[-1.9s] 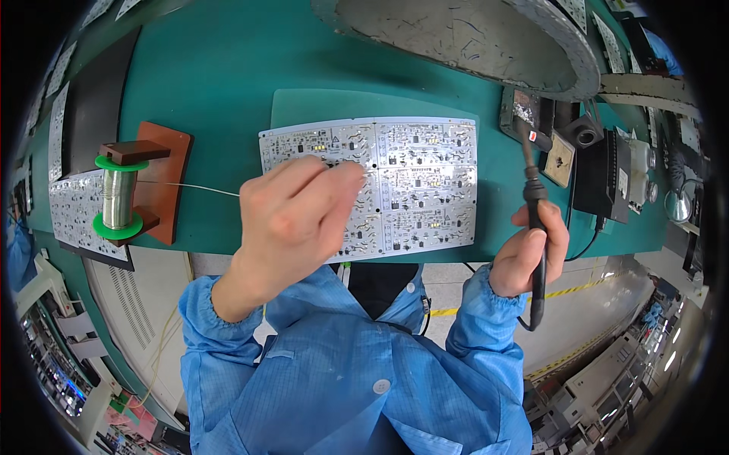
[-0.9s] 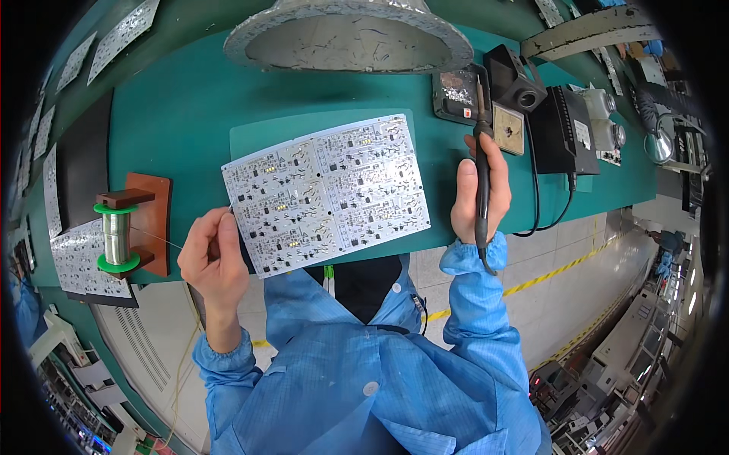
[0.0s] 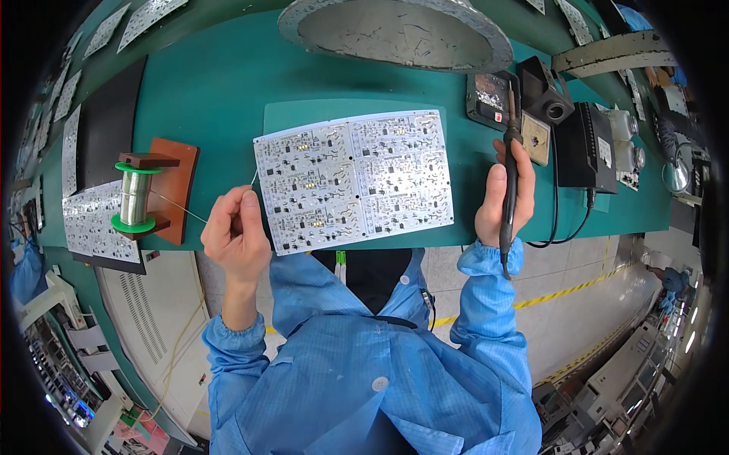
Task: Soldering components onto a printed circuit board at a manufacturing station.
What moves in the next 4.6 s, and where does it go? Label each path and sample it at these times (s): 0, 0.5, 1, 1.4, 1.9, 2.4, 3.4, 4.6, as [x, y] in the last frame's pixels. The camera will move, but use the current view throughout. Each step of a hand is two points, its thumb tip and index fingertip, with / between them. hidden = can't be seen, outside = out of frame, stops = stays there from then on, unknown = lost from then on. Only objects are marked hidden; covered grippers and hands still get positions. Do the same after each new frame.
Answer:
black-handled soldering iron: [510, 173] [508, 173] [509, 172] [509, 177] [508, 176] [509, 177] [513, 175] [485, 190]
strand of solder wire: [198, 217] [195, 217] [225, 226] [225, 226] [225, 226] [225, 226] [225, 226] [201, 214]
left hand: [249, 194]/[249, 190] [243, 195]/[244, 190] [315, 308]/[314, 298] [422, 199]/[430, 185] [431, 185]/[451, 171] [414, 183]/[439, 170] [427, 265]/[427, 248] [248, 199]/[249, 194]
right hand: [498, 167]/[514, 143] [496, 172]/[511, 144] [496, 173]/[510, 147] [497, 173]/[511, 147] [496, 169]/[511, 143] [494, 171]/[510, 144] [502, 173]/[517, 146] [456, 200]/[485, 169]

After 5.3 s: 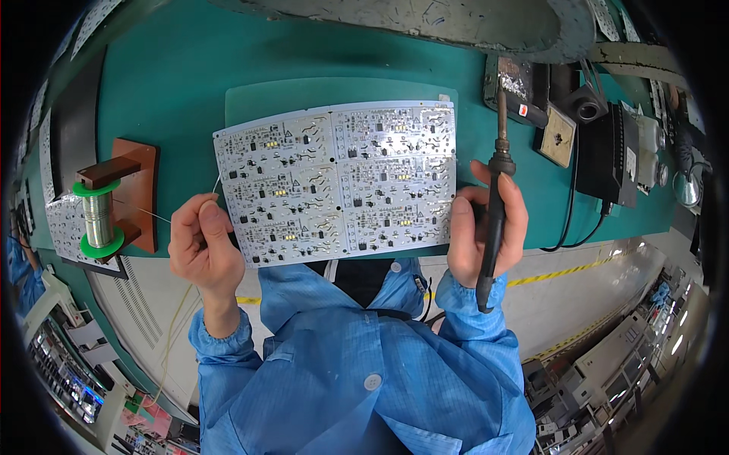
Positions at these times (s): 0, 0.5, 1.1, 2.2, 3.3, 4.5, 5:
black-handled soldering iron: [505, 194] [510, 193] [508, 186] [545, 258] [506, 262] [515, 259] [534, 242]
white circuit board panel: [338, 183] [355, 174] [359, 174] [332, 250] [311, 241] [343, 262] [383, 253]
strand of solder wire: [164, 220] [164, 215] [163, 223] [146, 274] stops
left hand: [207, 203]/[211, 196] [205, 197]/[200, 174] [225, 190]/[224, 173] [208, 310]/[174, 313] [211, 242]/[168, 203] [236, 284]/[189, 252] [280, 284]/[217, 275]

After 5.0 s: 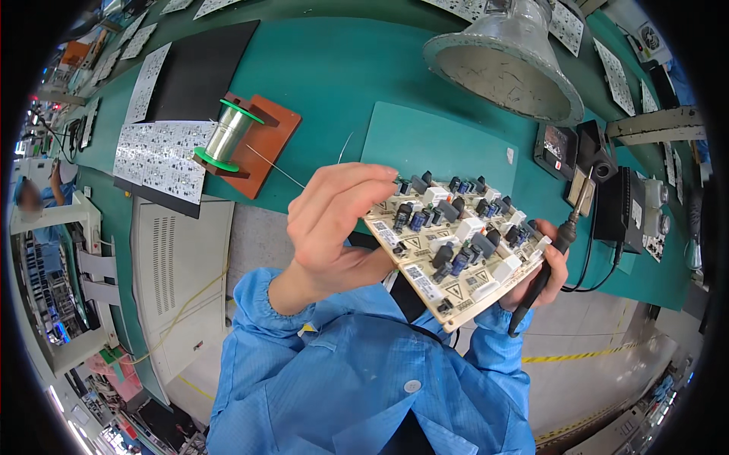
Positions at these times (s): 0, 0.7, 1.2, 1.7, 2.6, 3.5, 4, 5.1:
black-handled soldering iron: [562, 242] [561, 247] [562, 243] [563, 241] [553, 238] [541, 213] [544, 225] [540, 224]
white circuit board panel: [461, 239] [479, 242] [467, 237] [460, 226] [448, 217] [405, 232] [393, 238] outside
left hand: [407, 221]/[391, 183] [431, 229]/[413, 197] [416, 221]/[401, 190] [395, 207]/[381, 183] [414, 228]/[372, 183] [359, 213]/[317, 188] [335, 201]/[310, 186] outside
right hand: [534, 258]/[551, 245] [536, 254]/[554, 241] [538, 258]/[556, 240] [535, 257]/[552, 235] [514, 250]/[541, 237] [508, 240]/[528, 222] [515, 261]/[525, 241] [510, 246]/[533, 225]

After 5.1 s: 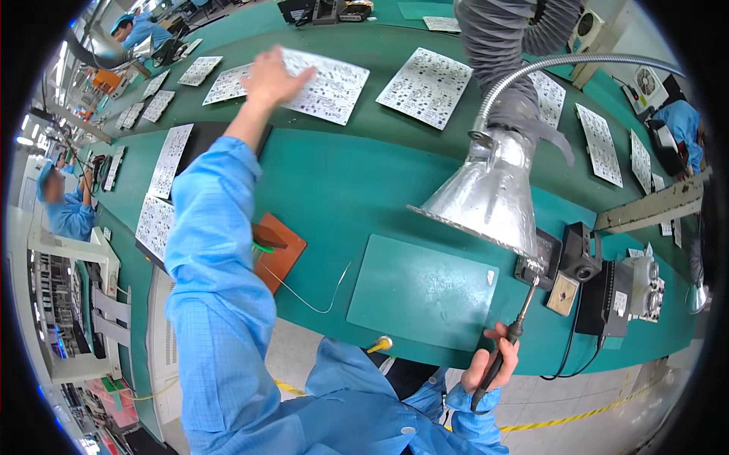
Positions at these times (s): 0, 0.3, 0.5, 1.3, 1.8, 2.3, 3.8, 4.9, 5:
black-handled soldering iron: [511, 337] [513, 334] [511, 336] [513, 337] [499, 374] [505, 324] [421, 373] [410, 370] [404, 371]
white circuit board panel: [318, 85] [312, 90] [313, 86] [286, 113] [286, 113] hidden hidden hidden hidden
white circuit board panel: [425, 86] [425, 86] [425, 86] [319, 57] [350, 351] [428, 303] [421, 303] stops
strand of solder wire: [319, 311] [319, 311] [319, 311] [319, 311] [319, 311] [319, 311] [310, 310] [297, 310] [299, 311]
left hand: [313, 72]/[273, 50] [358, 97]/[327, 80] [355, 93]/[329, 76] [316, 8]/[301, 9] [267, 303]/[263, 298] [378, 277]/[368, 244] [375, 335]/[369, 337] [352, 332]/[346, 334] [354, 332]/[348, 335]
right hand: [481, 356]/[504, 338] [484, 355]/[506, 337] [480, 352]/[506, 339] [486, 345]/[506, 332] [456, 400]/[492, 386] [487, 330]/[502, 314] [409, 382]/[423, 373] [402, 380]/[414, 375] [395, 381]/[407, 373]

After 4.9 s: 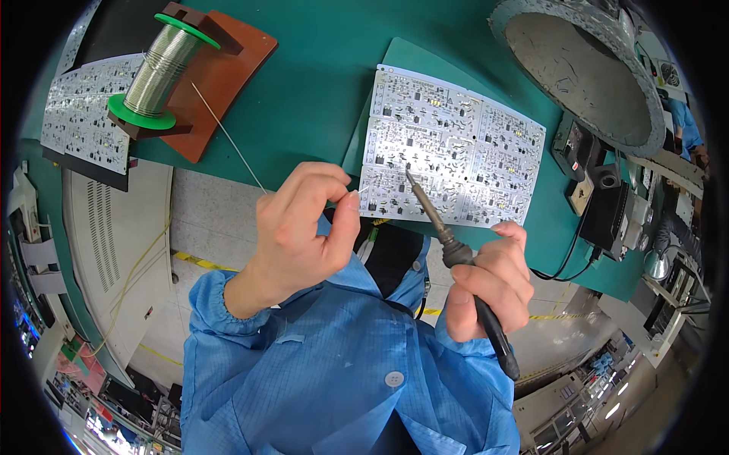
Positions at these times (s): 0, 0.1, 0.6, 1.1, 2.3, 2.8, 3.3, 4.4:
black-handled soldering iron: [461, 262] [452, 263] [443, 256] [519, 246] [542, 224] [467, 250] [449, 241] [569, 211]
white circuit board panel: [465, 154] [465, 153] [465, 152] [467, 154] [455, 177] [461, 176] stops
strand of solder wire: [248, 166] [253, 166] [254, 164] [253, 159] [252, 160] [254, 148] [257, 148] [242, 141]
left hand: [347, 195]/[340, 199] [350, 196]/[343, 200] [354, 191]/[351, 196] [349, 189]/[347, 190] [346, 196]/[343, 197] [352, 173]/[349, 179] [353, 176]/[351, 176] [356, 156]/[354, 155]
right hand: [453, 280]/[464, 268] [443, 282]/[453, 266] [434, 263]/[436, 259] [518, 274]/[523, 249] [511, 229]/[550, 214] [455, 265]/[462, 254] [432, 259]/[444, 243] [567, 217]/[576, 199]

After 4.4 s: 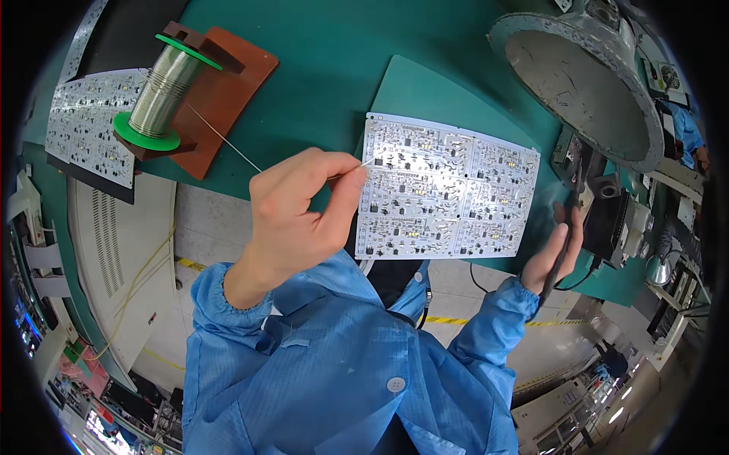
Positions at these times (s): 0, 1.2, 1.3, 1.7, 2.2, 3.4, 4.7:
black-handled soldering iron: [568, 222] [544, 228] [541, 228] [532, 229] [513, 268] [503, 282] [516, 248]
white circuit board panel: [460, 193] [454, 194] [453, 193] [443, 182] stops
strand of solder wire: [245, 158] [243, 161] [246, 167] [234, 161] [329, 222] [310, 187] [313, 150]
left hand: [357, 174]/[354, 174] [336, 177]/[335, 175] [344, 186]/[341, 185] [326, 168]/[322, 167] [431, 308]/[449, 302] [411, 226]/[417, 229] [430, 184]/[439, 181]
right hand: [566, 228]/[576, 210] [523, 226]/[550, 210] [516, 226]/[543, 208] [501, 228]/[535, 209] [462, 299]/[513, 298] [496, 297]/[500, 286] [510, 264]/[513, 247]

